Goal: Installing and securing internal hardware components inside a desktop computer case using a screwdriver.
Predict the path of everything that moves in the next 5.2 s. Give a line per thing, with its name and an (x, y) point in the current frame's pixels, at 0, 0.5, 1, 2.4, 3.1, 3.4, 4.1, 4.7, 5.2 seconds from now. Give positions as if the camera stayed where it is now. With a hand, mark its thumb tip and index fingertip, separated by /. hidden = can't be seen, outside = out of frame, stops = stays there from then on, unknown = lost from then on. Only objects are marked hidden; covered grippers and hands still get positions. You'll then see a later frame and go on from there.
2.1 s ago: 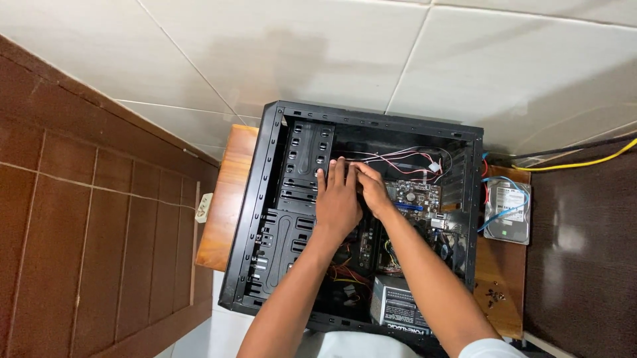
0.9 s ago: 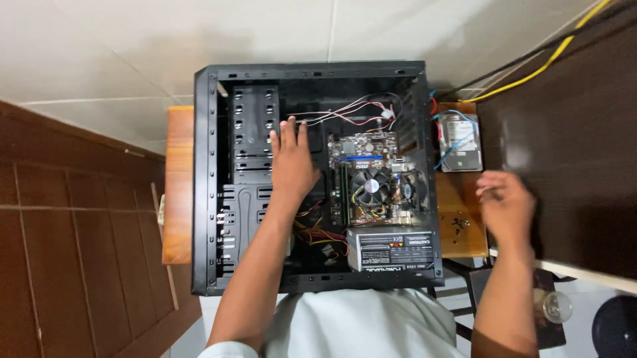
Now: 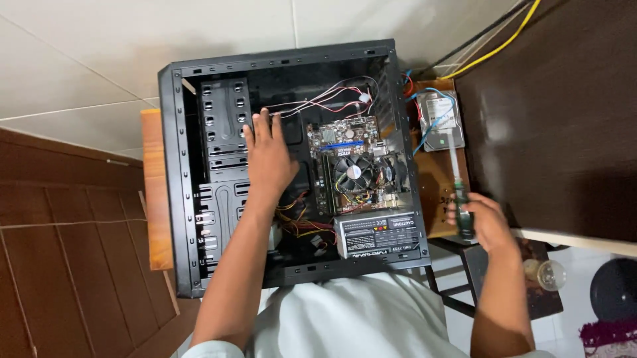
green-handled screwdriver: (459, 186) (478, 188) (472, 187) (349, 183) (353, 187) (353, 195) (363, 193) (371, 199) (357, 165)
small metal screw: hidden hidden hidden hidden (281, 186) (282, 186) (291, 192) (298, 201) (277, 182)
left hand: (291, 162)/(276, 116) (289, 160)/(277, 117) (287, 162)/(276, 118) (316, 217)/(316, 207) (283, 194)/(278, 184) (282, 195)/(278, 183) (292, 198)/(291, 188) (301, 205)/(300, 196) (275, 183)/(276, 175)
right hand: (455, 205)/(454, 197) (458, 206)/(461, 199) (460, 208)/(458, 200) (324, 210)/(338, 206) (368, 201)/(361, 185) (367, 209)/(360, 186) (377, 207)/(368, 183) (388, 208)/(375, 192) (405, 162)/(393, 143)

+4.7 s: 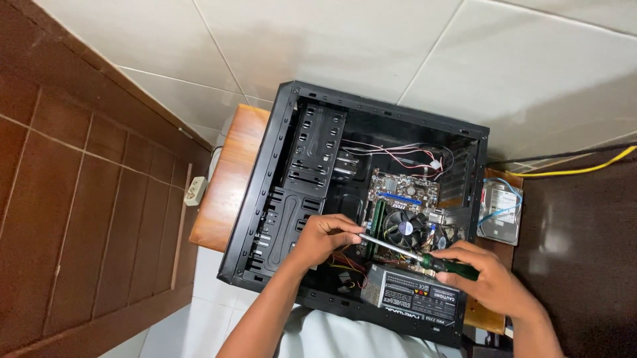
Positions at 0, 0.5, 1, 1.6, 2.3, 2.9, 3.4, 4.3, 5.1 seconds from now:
green-handled screwdriver: (423, 260) (420, 224) (439, 190) (428, 193) (426, 180) (375, 132) (368, 131) (343, 103) (345, 109)
small metal screw: (358, 235) (345, 210) (383, 147) (368, 155) (364, 152) (330, 136) (330, 137) hidden hidden
left hand: (360, 239)/(362, 231) (346, 211)/(347, 203) (383, 192)/(376, 165) (377, 184)/(366, 160) (372, 182)/(367, 164) (372, 183)/(368, 167) (372, 183)/(368, 167) (368, 187)/(364, 174) (366, 180)/(364, 172)
right hand: (439, 275)/(427, 254) (470, 239)/(462, 217) (480, 220)/(482, 204) (468, 218)/(471, 201) (465, 201)/(473, 185) (402, 141)/(415, 119) (382, 135)/(392, 112) (345, 101)/(326, 91) (345, 102)/(338, 88)

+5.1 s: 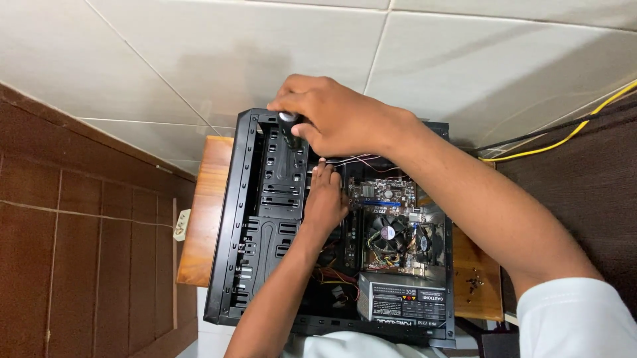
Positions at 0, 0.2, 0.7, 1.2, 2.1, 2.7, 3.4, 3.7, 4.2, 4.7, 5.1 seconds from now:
right hand: (292, 131)/(283, 118) (296, 132)/(279, 118) (276, 134)/(283, 103) (293, 138)/(287, 117) (292, 141)/(283, 124) (308, 128)/(280, 107) (313, 136)/(288, 118) (299, 133)/(294, 121) (293, 135)/(289, 121) (306, 133)/(308, 111) (296, 138)/(301, 129)

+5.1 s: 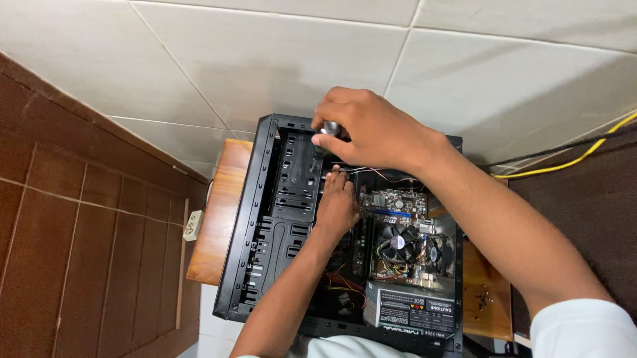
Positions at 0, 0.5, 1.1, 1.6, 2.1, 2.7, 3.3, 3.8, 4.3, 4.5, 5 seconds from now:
green-handled screwdriver: (321, 148) (314, 144) (312, 141) (311, 136) (308, 138) (316, 141) stops
right hand: (317, 140)/(322, 132) (314, 133)/(313, 116) (319, 123)/(305, 118) (297, 129)/(303, 104) (312, 122)/(303, 112) (300, 137)/(308, 123) (315, 138)/(304, 118) (306, 139)/(304, 116) (322, 141)/(301, 123) (316, 141)/(301, 124) (309, 138)/(306, 111)

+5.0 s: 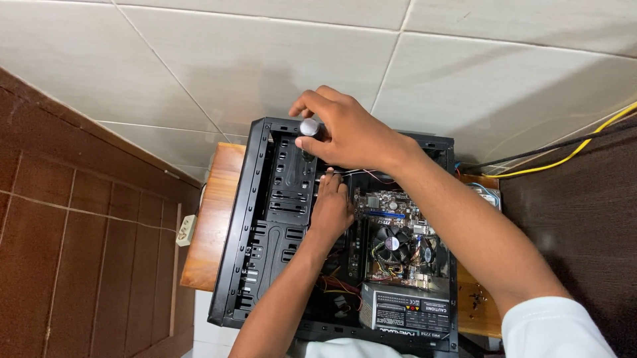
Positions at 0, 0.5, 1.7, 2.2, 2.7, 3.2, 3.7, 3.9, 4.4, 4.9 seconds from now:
right hand: (301, 141)/(298, 115) (320, 143)/(300, 125) (315, 137)/(296, 124) (302, 137)/(297, 118) (310, 142)/(295, 126) (313, 140)/(297, 122) (304, 137)/(306, 117) (300, 143)/(295, 119) (314, 148)/(297, 132) (303, 147)/(309, 120)

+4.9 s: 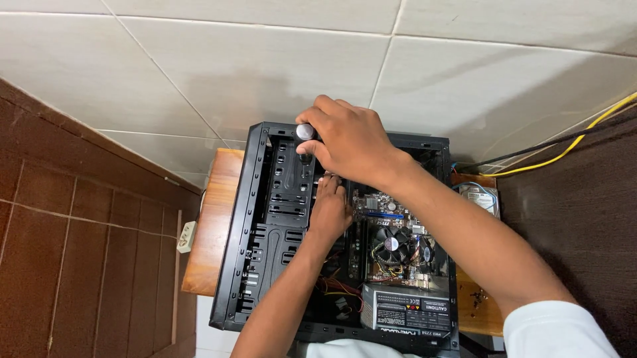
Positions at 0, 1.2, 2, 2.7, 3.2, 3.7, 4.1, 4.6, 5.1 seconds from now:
green-handled screwdriver: (306, 151) (303, 158) (301, 151) (300, 146) (302, 152) (305, 167) (343, 142) (517, 275) (523, 294)
left hand: (347, 207)/(342, 196) (348, 208)/(343, 199) (349, 208)/(343, 197) (346, 208)/(343, 197) (348, 215)/(345, 192) (348, 210)/(347, 191) (347, 208)/(344, 200) (326, 198)/(309, 174) (321, 203)/(303, 168)
right hand: (300, 150)/(305, 124) (304, 154)/(289, 144) (298, 144)/(287, 127) (291, 143)/(281, 118) (287, 151)/(289, 123) (298, 174)/(291, 142) (396, 142)/(408, 110) (483, 301)/(479, 271) (503, 306)/(505, 310)

